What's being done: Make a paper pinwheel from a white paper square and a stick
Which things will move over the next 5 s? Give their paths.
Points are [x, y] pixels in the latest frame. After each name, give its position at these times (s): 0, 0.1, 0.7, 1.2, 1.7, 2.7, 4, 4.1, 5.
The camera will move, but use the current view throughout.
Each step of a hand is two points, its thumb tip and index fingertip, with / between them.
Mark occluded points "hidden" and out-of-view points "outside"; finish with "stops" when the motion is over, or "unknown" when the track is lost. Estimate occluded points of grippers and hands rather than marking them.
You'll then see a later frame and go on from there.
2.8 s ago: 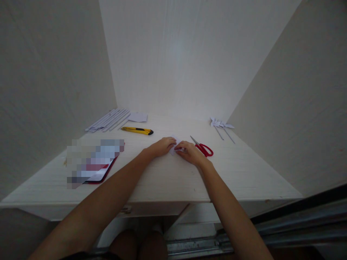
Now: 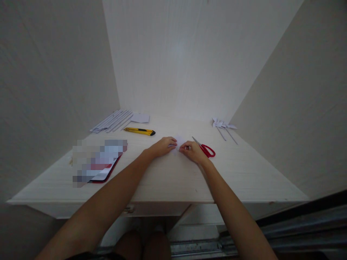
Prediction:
right hand: [180, 150]/[179, 151] [180, 149]/[179, 150] [180, 147]/[182, 149] [180, 146]/[182, 150] [180, 146]/[182, 150] [195, 148]/[189, 146] [190, 145]/[187, 141] [190, 145]/[188, 140] [186, 143]/[186, 146]

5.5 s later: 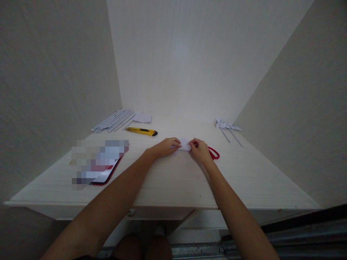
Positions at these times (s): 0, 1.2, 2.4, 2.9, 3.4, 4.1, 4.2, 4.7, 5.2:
left hand: [178, 148]/[181, 148] [176, 146]/[181, 148] [177, 147]/[182, 148] [175, 146]/[182, 148] [174, 146]/[183, 146] [171, 138]/[171, 140] [170, 135]/[170, 138] [174, 138]/[172, 140] [175, 142]/[177, 142]
right hand: [192, 144]/[189, 146] [190, 140]/[188, 136] [187, 144]/[182, 144] [184, 146]/[181, 146] [183, 147]/[180, 147] [185, 145]/[183, 144] [187, 143]/[185, 143] [193, 141]/[189, 139] [188, 141]/[187, 141]

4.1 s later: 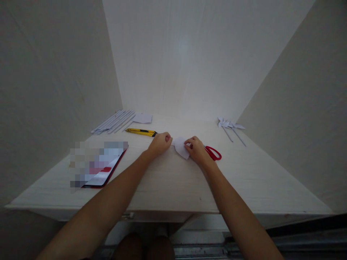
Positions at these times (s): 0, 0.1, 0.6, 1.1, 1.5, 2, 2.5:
left hand: [171, 138]/[170, 140] [170, 136]/[170, 139] [174, 138]/[172, 140] [175, 143]/[177, 142] [177, 144]/[177, 147] stops
right hand: [186, 145]/[184, 145] [188, 144]/[185, 144] [193, 141]/[190, 139] [189, 142]/[187, 141] [185, 143]/[182, 142] stops

